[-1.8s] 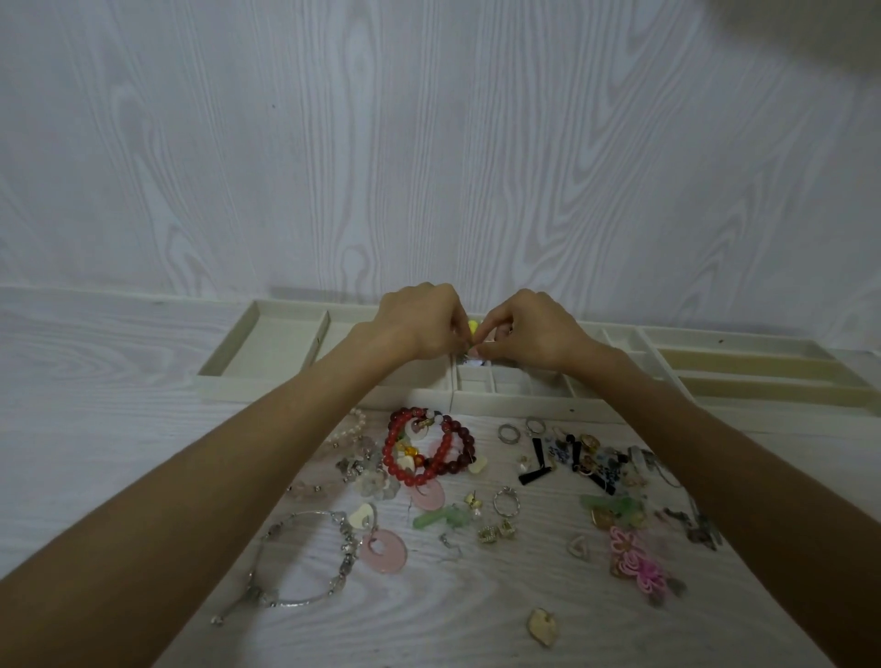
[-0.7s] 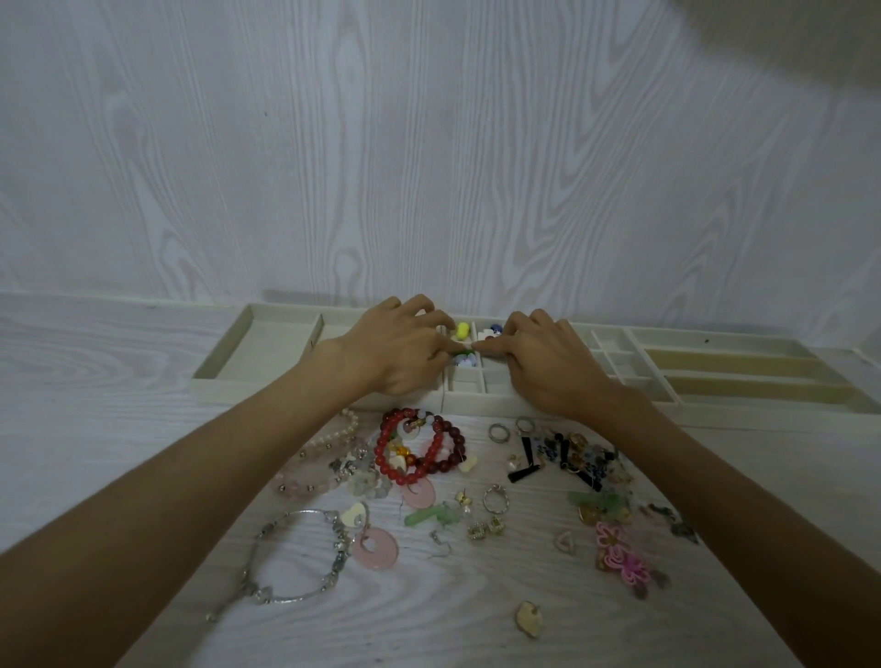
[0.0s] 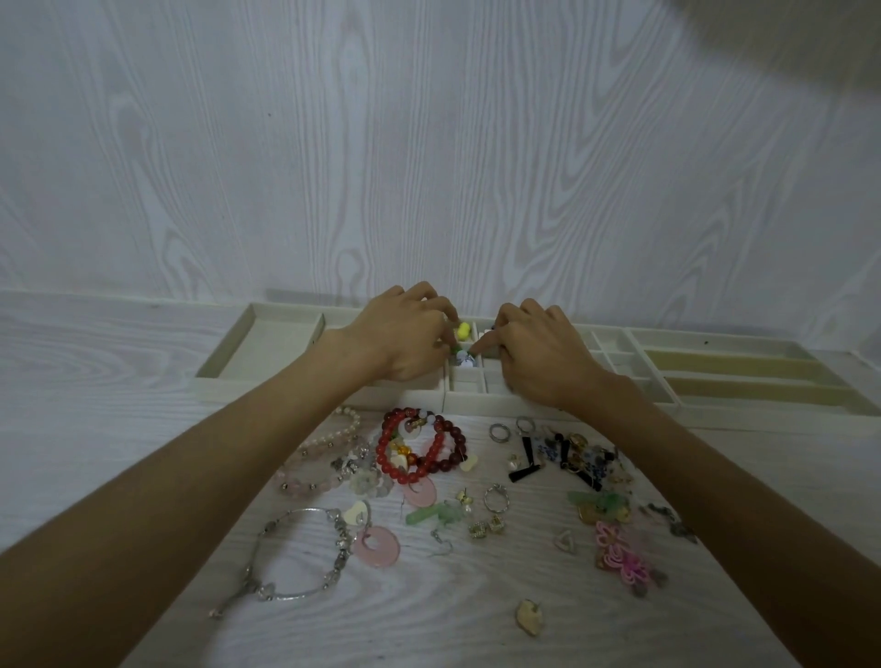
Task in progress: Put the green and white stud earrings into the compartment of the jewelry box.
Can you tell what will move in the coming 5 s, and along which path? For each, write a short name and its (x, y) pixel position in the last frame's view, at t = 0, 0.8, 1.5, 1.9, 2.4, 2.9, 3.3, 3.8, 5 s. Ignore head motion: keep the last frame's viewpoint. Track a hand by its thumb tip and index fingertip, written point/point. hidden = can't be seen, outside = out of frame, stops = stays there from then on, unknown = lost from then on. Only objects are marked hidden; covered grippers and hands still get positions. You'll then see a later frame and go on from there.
pale green dangling earring: (435, 514) (435, 514) (435, 514) (435, 514) (452, 521) (492, 356) (495, 357) stops
left hand: (451, 334)/(465, 333) (455, 337)/(471, 332) (415, 422)/(447, 408) (426, 509)/(424, 485) (442, 521)/(439, 501) (496, 356)/(485, 350) (491, 341)/(479, 343) (499, 354)/(486, 352) (579, 488)/(587, 469)
right hand: (500, 342)/(461, 334) (494, 336)/(459, 332) (523, 464)/(490, 472) (466, 520)/(443, 485) (469, 518)/(455, 504) (534, 329)/(494, 340) (513, 338)/(507, 326) (496, 347)/(503, 334) (629, 484)/(607, 473)

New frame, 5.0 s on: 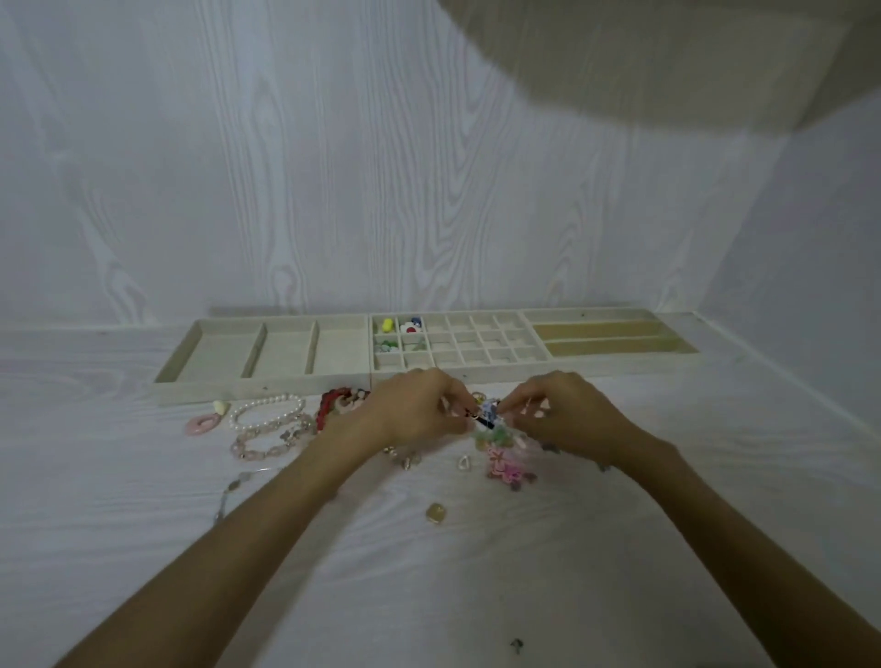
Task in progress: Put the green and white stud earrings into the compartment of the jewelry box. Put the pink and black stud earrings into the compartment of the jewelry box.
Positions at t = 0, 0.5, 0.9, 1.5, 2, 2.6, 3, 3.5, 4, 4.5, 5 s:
pale green dangling earring: (496, 437) (483, 401) (412, 322) (410, 326) (415, 340) stops
left hand: (471, 424)/(479, 412) (476, 403)/(474, 400) (407, 321)/(406, 322) (402, 324)/(397, 325) (407, 341)/(408, 336) (390, 346)/(420, 343) (392, 342)/(415, 340) (394, 340)/(414, 336) (391, 332)/(411, 325) (351, 365)/(367, 368) (394, 435)/(395, 422)
right hand: (507, 417)/(494, 412) (487, 426)/(480, 383) (417, 325)/(411, 316) (423, 321)/(421, 321) (415, 330)/(419, 329) (448, 317)/(414, 324) (437, 330)/(402, 328) (446, 320)/(417, 329) (443, 307)/(416, 316) (437, 391)/(416, 396) (406, 428)/(400, 427)

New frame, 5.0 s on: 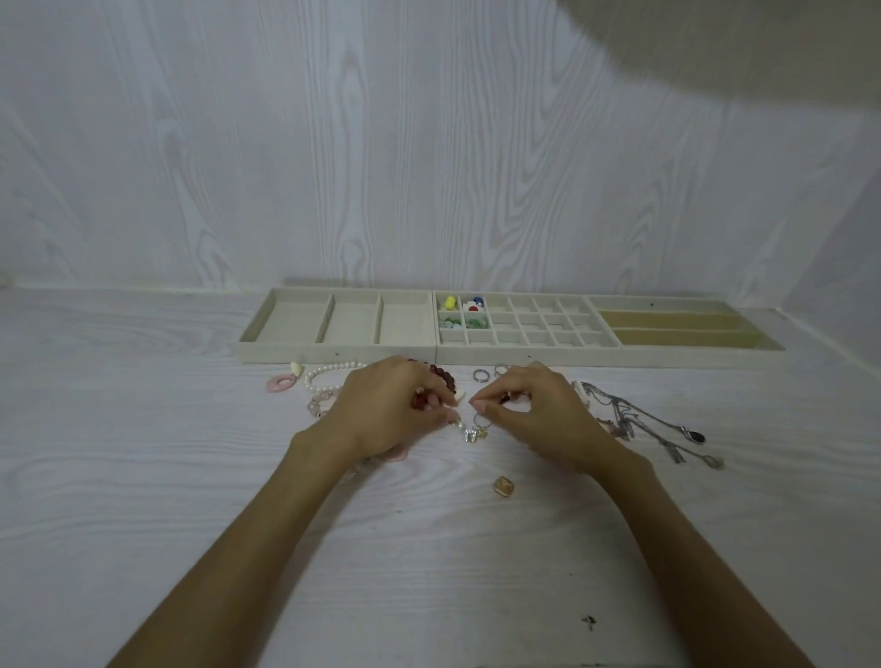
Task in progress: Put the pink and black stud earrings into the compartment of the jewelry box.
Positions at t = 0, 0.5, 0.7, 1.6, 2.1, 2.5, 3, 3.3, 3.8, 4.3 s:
pearl and gold stud earring: (456, 419) (485, 384) (489, 382) (492, 372) (492, 291) (499, 302) (492, 307) stops
left hand: (462, 407)/(462, 395) (480, 373)/(482, 374) (487, 374)/(492, 371) (494, 361)/(495, 355) (487, 280)/(490, 274) (437, 304)/(431, 300) (441, 307)/(429, 292) (442, 307)/(429, 291) (440, 303)/(431, 287) (490, 378)/(489, 369)
right hand: (474, 402)/(467, 400) (510, 373)/(494, 364) (499, 382)/(489, 371) (496, 365)/(496, 357) (497, 285)/(497, 283) (494, 297)/(494, 297) (491, 301)/(488, 300) (488, 298)/(487, 297) (506, 299)/(505, 301) (528, 372)/(522, 375)

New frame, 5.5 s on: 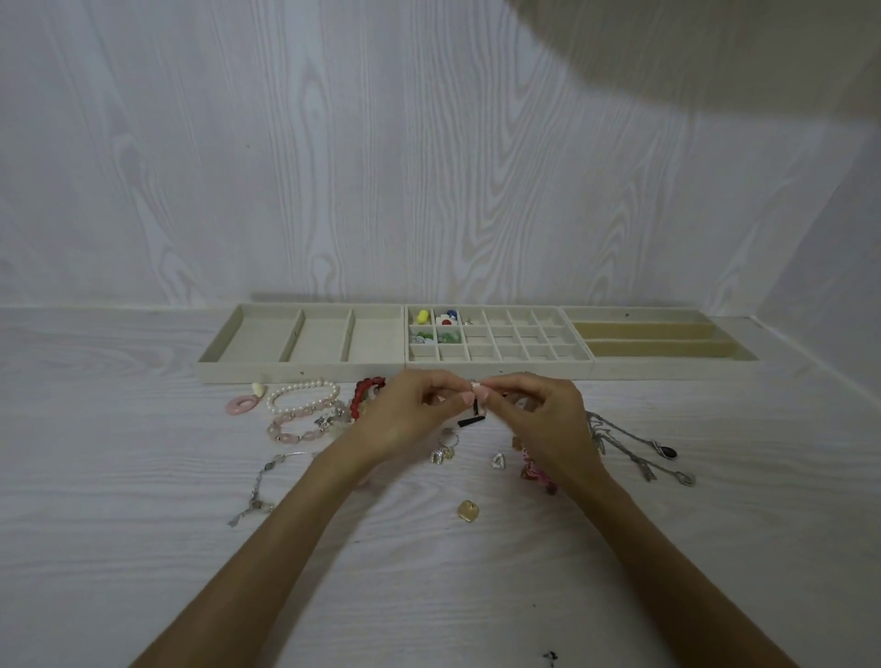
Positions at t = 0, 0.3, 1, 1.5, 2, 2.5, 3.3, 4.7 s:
pearl and gold stud earring: (476, 390) (486, 352) (472, 319) stops
left hand: (475, 393)/(487, 394) (485, 365)/(494, 352) (444, 293)/(458, 290) (450, 291)/(462, 296) (449, 307)/(472, 316) (450, 305)/(477, 315) (453, 302)/(475, 314) (465, 469)/(455, 459)
right hand: (479, 389)/(478, 381) (490, 349)/(489, 337) (472, 314)/(472, 313) (471, 313)/(471, 311) (490, 294)/(473, 312) (487, 298)/(467, 318) (493, 291)/(473, 310) (482, 457)/(477, 449)

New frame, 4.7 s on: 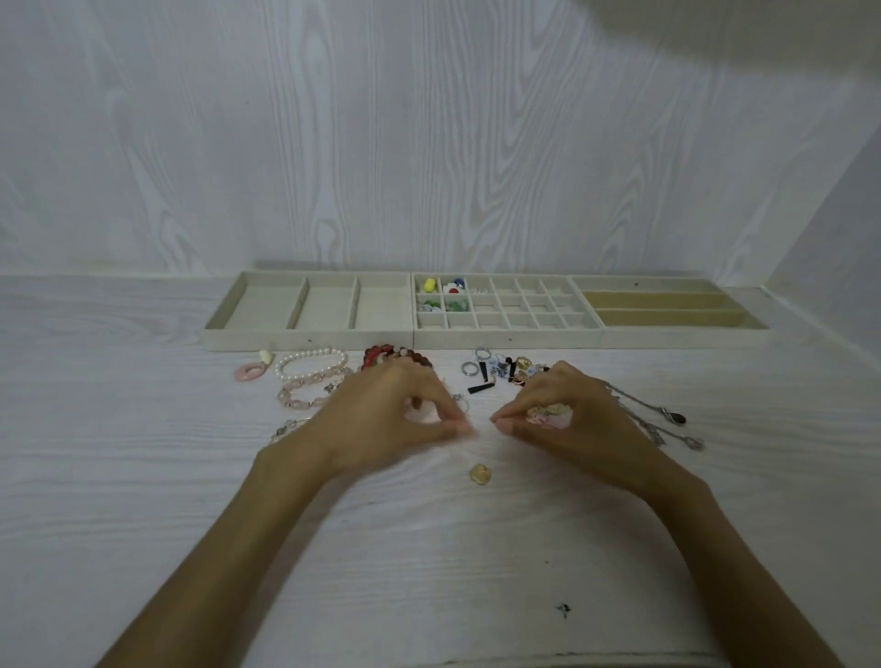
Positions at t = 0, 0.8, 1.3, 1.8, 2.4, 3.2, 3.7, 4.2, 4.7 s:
black square gold-backed stud earring: (480, 474) (487, 378) (509, 342) (511, 272) (499, 287) stops
black square gold-backed stud earring: (529, 408) (529, 408) (529, 408) (529, 408) (529, 408) (529, 408) (533, 402) (514, 346) (507, 330)
left hand: (480, 431)/(468, 422) (486, 378)/(498, 389) (476, 328)/(485, 333) (443, 325)/(416, 284) (442, 329)/(417, 287) (434, 306)/(419, 275) (507, 384)/(518, 378) (515, 358)/(521, 350) (508, 331)/(511, 322)
right hand: (495, 420)/(490, 413) (509, 369)/(497, 357) (513, 343)/(512, 332) (521, 271)/(511, 271) (497, 285)/(494, 283) (517, 312)/(510, 307) (528, 397)/(527, 391) (520, 340)/(512, 351) (525, 329)/(516, 337)

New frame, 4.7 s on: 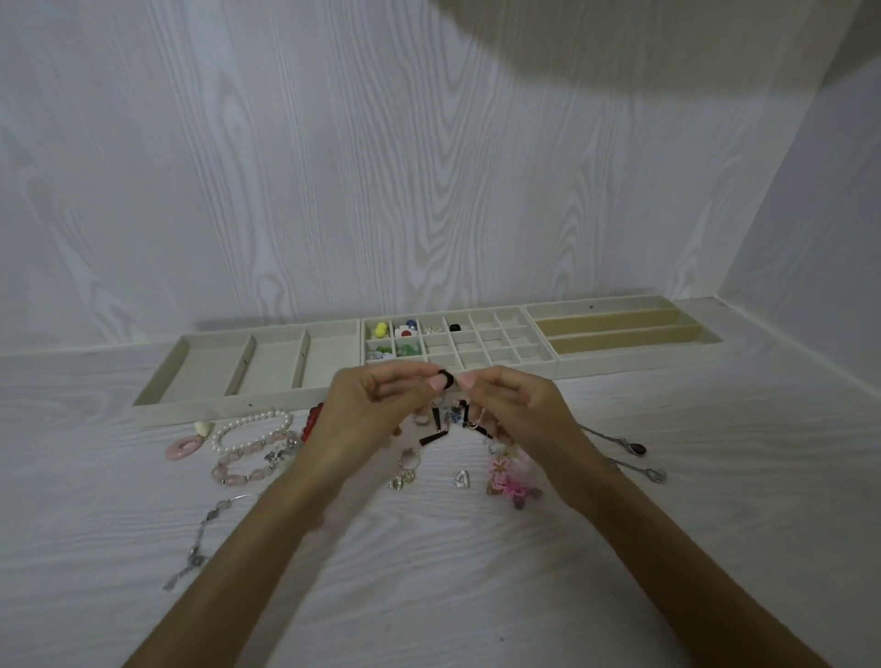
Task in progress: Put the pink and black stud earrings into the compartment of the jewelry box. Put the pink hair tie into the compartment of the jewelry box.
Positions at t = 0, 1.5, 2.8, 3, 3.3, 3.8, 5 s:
black square gold-backed stud earring: (446, 379) (464, 327) stops
left hand: (443, 382)/(445, 373) (374, 340)/(355, 330) (459, 319)/(461, 317) (462, 321)/(457, 314) (459, 317)/(449, 309) (457, 324)/(450, 307) (436, 335)/(448, 330)
right hand: (462, 377)/(455, 386) (461, 316)/(462, 315) (485, 299)/(459, 326) (482, 310)/(458, 331) (476, 314)/(461, 332) (483, 299)/(465, 323) (516, 367)/(495, 371)

